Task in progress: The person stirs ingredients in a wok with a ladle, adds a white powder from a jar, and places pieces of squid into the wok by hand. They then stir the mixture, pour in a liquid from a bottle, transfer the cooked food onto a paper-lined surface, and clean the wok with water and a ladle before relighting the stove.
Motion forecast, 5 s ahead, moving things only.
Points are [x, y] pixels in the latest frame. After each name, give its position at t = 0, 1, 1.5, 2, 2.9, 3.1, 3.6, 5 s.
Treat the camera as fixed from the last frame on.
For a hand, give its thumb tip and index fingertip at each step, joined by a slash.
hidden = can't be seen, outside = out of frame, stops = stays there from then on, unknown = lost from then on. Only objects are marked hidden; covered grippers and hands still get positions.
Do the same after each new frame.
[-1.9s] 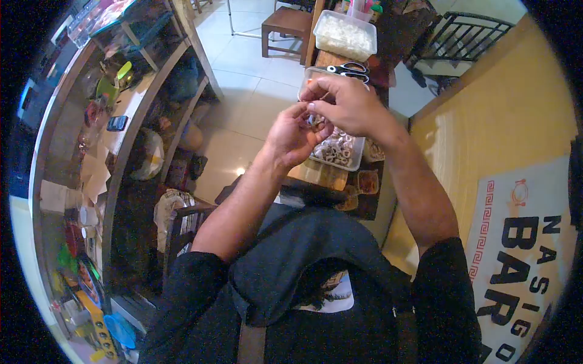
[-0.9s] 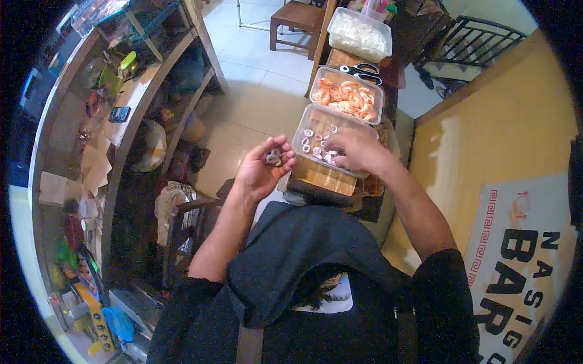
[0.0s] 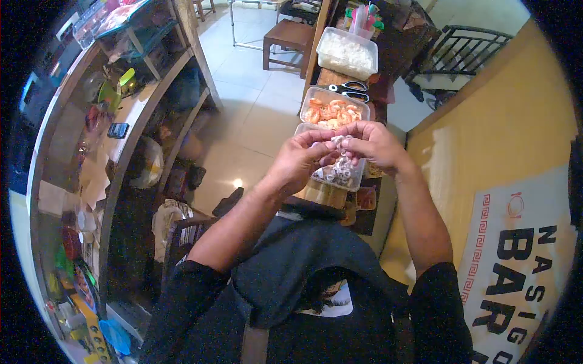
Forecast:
handful of squid rings: [333, 144] [323, 145] [298, 142] [251, 151] [264, 173] [264, 175] [262, 187] outside
left hand: [330, 141]/[333, 136] [319, 140]/[325, 133] [305, 133]/[308, 124] [247, 137]/[256, 134] [239, 152]/[269, 154] [237, 154]/[270, 155] [220, 169]/[266, 162] outside
right hand: [343, 143]/[337, 139] [347, 142]/[341, 139] [347, 138]/[344, 135] [340, 151]/[334, 147] [325, 169]/[324, 163] [323, 171]/[322, 164] [327, 156]/[324, 150] outside

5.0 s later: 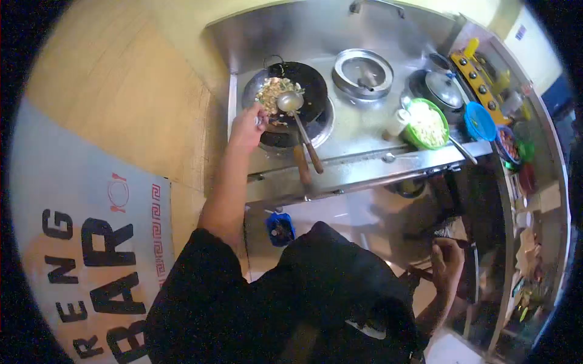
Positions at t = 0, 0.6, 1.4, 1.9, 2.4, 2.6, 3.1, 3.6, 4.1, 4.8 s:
left hand: [257, 104]/[260, 110] [271, 73]/[284, 79] [345, 77]/[353, 80] [358, 66]/[378, 68] [339, 122]/[349, 126] [343, 111]/[352, 115] [352, 66]/[357, 68] [362, 47]/[373, 57] [370, 122]/[372, 115] [316, 202]/[322, 203]
right hand: [437, 246]/[438, 241] [417, 129]/[415, 126] [351, 73]/[348, 74] [365, 61]/[361, 71] [365, 70]/[366, 64] [353, 66]/[355, 68] [354, 48]/[355, 49] [364, 46]/[365, 52] [360, 69]/[361, 71] [314, 158]/[321, 154]

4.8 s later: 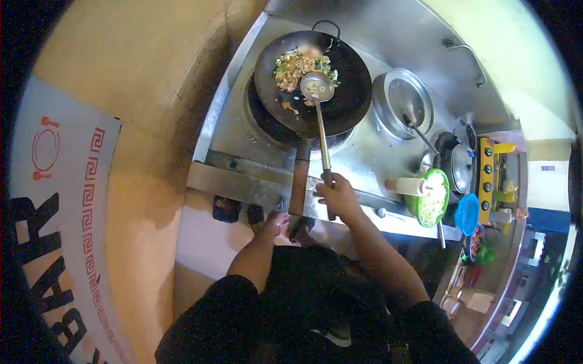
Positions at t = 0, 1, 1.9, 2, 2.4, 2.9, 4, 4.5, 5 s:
metal ladle with wooden handle: [322, 138] [332, 132] [358, 120] [342, 124] [335, 130] [337, 119] [343, 135] [340, 128] [356, 118]
left hand: [281, 209]/[287, 212] [318, 188]/[315, 194] [323, 192]/[318, 197] [324, 193]/[319, 199] [321, 191]/[318, 195] [321, 192]/[317, 196] [322, 192]/[317, 195] [323, 192]/[317, 197] [319, 187]/[320, 193]
right hand: [315, 187]/[323, 183] [358, 195]/[361, 169] [372, 183]/[376, 160] [361, 187]/[361, 165] [361, 191]/[362, 166] [361, 190]/[359, 164] [375, 199]/[369, 171] [365, 187]/[363, 160] [381, 191]/[381, 165]

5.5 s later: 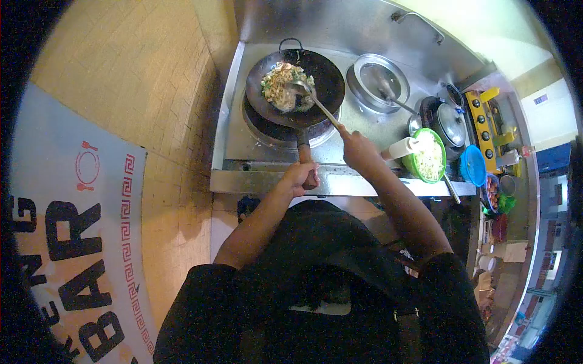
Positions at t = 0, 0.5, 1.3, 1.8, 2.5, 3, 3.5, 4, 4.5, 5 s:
metal ladle with wooden handle: [324, 110] [335, 103] [321, 112] [321, 113] [326, 105] [319, 120] [309, 83] [329, 107] [328, 105] [312, 117]
left hand: [318, 164]/[315, 169] [318, 165]/[315, 168] [318, 164]/[315, 169] [317, 163]/[317, 167] [317, 163]/[315, 169] [317, 163]/[315, 167] [315, 164]/[312, 169] [316, 157]/[314, 167] [309, 162]/[309, 167] [304, 157]/[304, 163]
right hand: [350, 146]/[342, 127] [359, 141]/[351, 122] [354, 147]/[343, 129] [351, 146]/[340, 127] [361, 150]/[355, 128] [355, 152]/[340, 132] [334, 114]/[326, 93] [365, 145]/[355, 125] [358, 138]/[350, 118] [346, 151]/[333, 131]

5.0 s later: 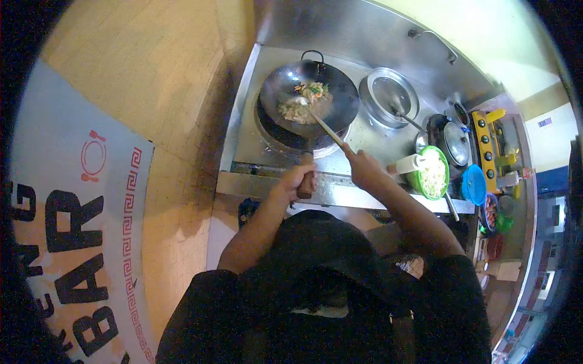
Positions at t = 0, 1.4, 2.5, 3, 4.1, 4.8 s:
metal ladle with wooden handle: [327, 128] [335, 135] [346, 134] [321, 121] [346, 126] [322, 142]
left hand: [316, 167]/[316, 173] [317, 171]/[314, 174] [326, 170]/[325, 175] [317, 170]/[315, 175] [316, 169]/[313, 175] [320, 155]/[317, 162]
right hand: [358, 165]/[346, 144] [377, 175]/[365, 156] [378, 176]/[368, 154] [347, 155]/[339, 137] [370, 162]/[365, 146] [396, 170]/[402, 173]

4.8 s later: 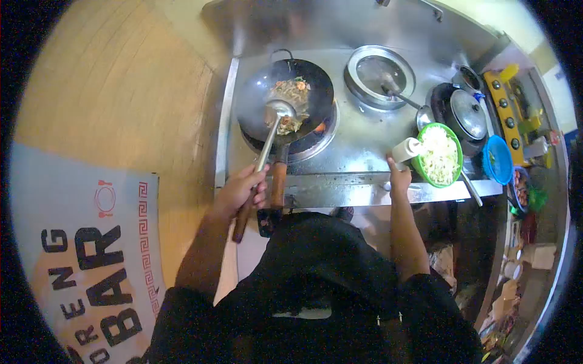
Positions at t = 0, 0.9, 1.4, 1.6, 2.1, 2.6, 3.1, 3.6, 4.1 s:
metal ladle with wooden handle: [264, 157] [269, 134] [230, 158] [230, 158] [246, 142] [318, 133] [276, 113] [333, 127] [341, 123]
white plastic squeeze bottle: [405, 151] [351, 111] [339, 86] [344, 86] [350, 88] [433, 89] [496, 96] [524, 103] [524, 103]
left hand: [264, 170]/[263, 177] [273, 153]/[264, 144] [226, 190]/[212, 166] [228, 191]/[214, 168] [251, 175]/[237, 155] [319, 143]/[305, 138] [287, 146]/[285, 145] [344, 143]/[345, 149] [336, 173]/[304, 148]
right hand: [389, 160]/[399, 162] [361, 135]/[363, 104] [359, 96]/[351, 81] [365, 97]/[358, 80] [367, 101]/[365, 85] [432, 102]/[423, 81] [520, 99]/[528, 101] [503, 95]/[505, 94] [357, 143]/[348, 125]

